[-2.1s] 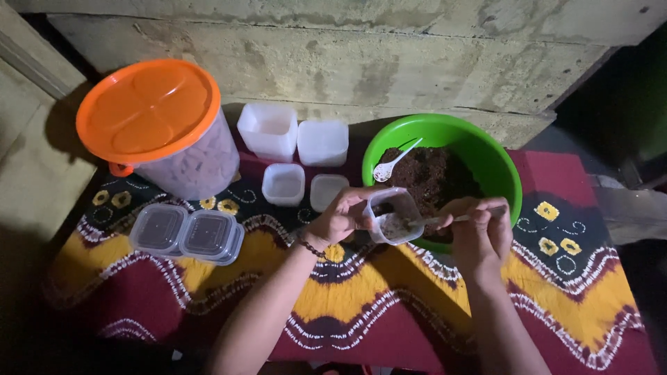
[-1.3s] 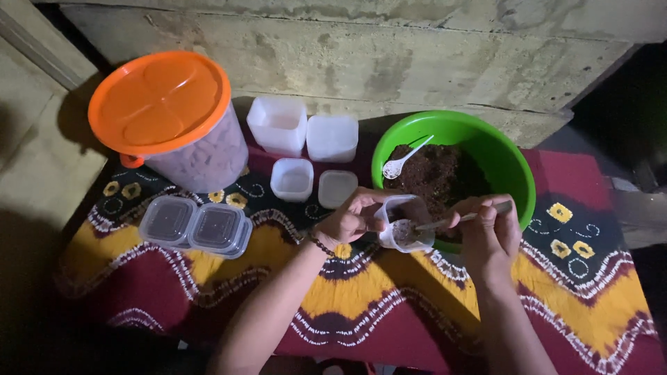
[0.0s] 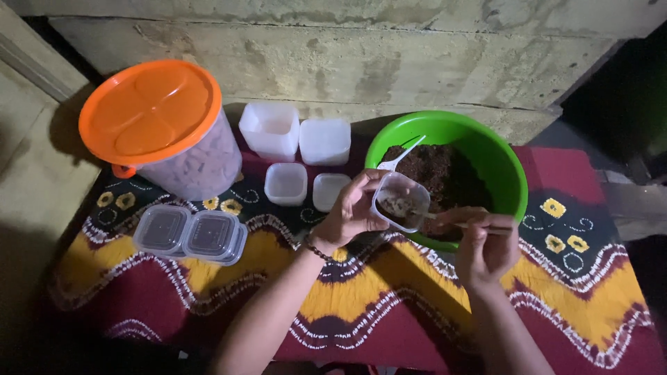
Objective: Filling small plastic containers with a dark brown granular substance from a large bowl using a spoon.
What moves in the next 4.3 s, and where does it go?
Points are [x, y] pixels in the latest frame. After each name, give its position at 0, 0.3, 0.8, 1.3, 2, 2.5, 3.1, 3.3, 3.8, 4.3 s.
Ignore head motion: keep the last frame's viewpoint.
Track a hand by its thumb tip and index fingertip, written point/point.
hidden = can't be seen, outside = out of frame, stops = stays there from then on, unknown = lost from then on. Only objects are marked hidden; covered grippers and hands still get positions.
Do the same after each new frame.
metal spoon: [443, 218] [442, 221] [446, 224] [448, 228] [444, 231] [441, 227] [442, 223] [441, 223] [439, 221] [443, 215]
left hand: [387, 227]/[389, 173] [397, 227]/[397, 173] [399, 231]/[387, 182] [413, 229]/[390, 182] [410, 222]/[385, 195] [413, 222]/[389, 184] [416, 219]/[390, 181] [412, 222]/[385, 185] [411, 225]/[385, 191] [411, 225]/[389, 190]
right hand: [479, 229]/[470, 224] [464, 230]/[464, 230] [463, 236]/[465, 231] [468, 246]/[456, 239] [453, 241]/[448, 243] [456, 244]/[447, 246] [455, 241]/[456, 234] [462, 237]/[461, 230] [471, 237]/[462, 230] [478, 224]/[468, 224]

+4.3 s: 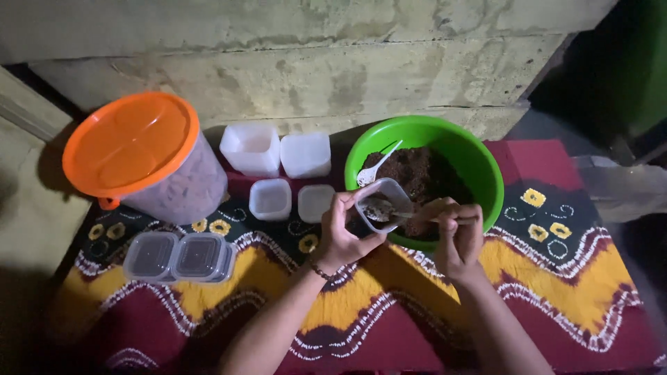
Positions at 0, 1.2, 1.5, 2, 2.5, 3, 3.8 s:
small clear plastic container: [382, 205] [347, 245] [340, 256] [341, 269] stops
metal spoon: [415, 216] [388, 246] [374, 255] [368, 262] [363, 263] [365, 264] [368, 261]
left hand: [388, 228]/[364, 196] [354, 273]/[331, 229] [350, 281]/[330, 242] [344, 291]/[327, 256] [332, 295]/[320, 266] [343, 293]/[336, 258] [340, 298]/[322, 261]
right hand: [448, 220]/[439, 222] [424, 259]/[409, 251] [403, 269]/[389, 261] [386, 274]/[389, 285] [383, 277]/[377, 274] [394, 277]/[386, 275] [389, 279]/[376, 274]

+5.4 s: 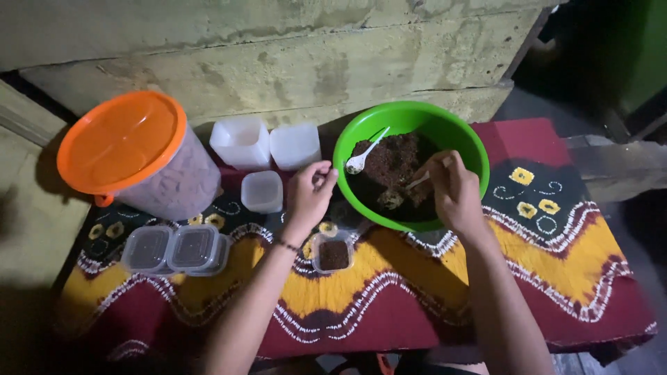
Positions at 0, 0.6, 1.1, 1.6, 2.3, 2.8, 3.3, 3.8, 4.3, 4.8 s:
metal spoon: [416, 183] [414, 181] [410, 183] [430, 182] [426, 179] [408, 186] [448, 168] [430, 178] [416, 185] [407, 189]
right hand: [430, 165]/[428, 169] [428, 163]/[423, 170] [415, 176]/[405, 181] [450, 177]/[449, 168] [422, 150]/[416, 149] [417, 174]/[408, 178] [465, 150]/[463, 152] [436, 163]/[436, 164] [425, 174]/[418, 177] [409, 175]/[404, 176]

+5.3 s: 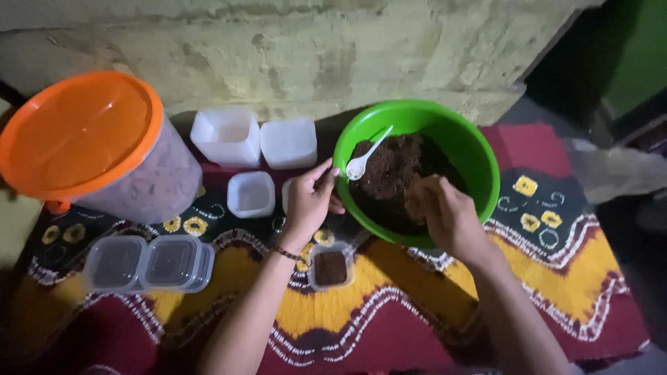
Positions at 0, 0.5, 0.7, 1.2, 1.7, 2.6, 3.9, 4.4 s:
metal spoon: [415, 206] [417, 208] [423, 209] [451, 175] [440, 189] [431, 198] [446, 182] [448, 183]
right hand: [417, 194]/[414, 193] [419, 193]/[415, 192] [436, 185]/[432, 185] [473, 168]/[467, 168] [453, 174]/[446, 174] [440, 190]/[431, 192] [474, 174]/[465, 174] [467, 168]/[464, 169]

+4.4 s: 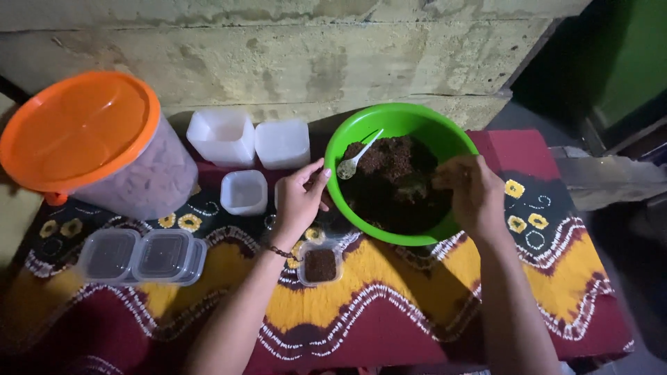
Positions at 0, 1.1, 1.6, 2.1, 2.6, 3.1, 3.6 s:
small clear plastic container: [320, 265] [320, 265] [320, 265] [320, 265] [320, 265] [317, 245] [355, 174]
metal spoon: [432, 183] [418, 188] [417, 181] [419, 188] [421, 183] [421, 187] [429, 190]
left hand: [327, 171]/[322, 158] [325, 175]/[323, 161] [325, 174]/[317, 163] [317, 184]/[310, 172] [327, 305]/[322, 230] [326, 274]/[303, 206] [373, 196]/[338, 148]
right hand: [450, 168]/[447, 170] [426, 187]/[419, 183] [427, 188]/[424, 182] [426, 184]/[424, 182] [435, 177]/[433, 177] [433, 181]/[428, 183] [431, 177]/[428, 181]

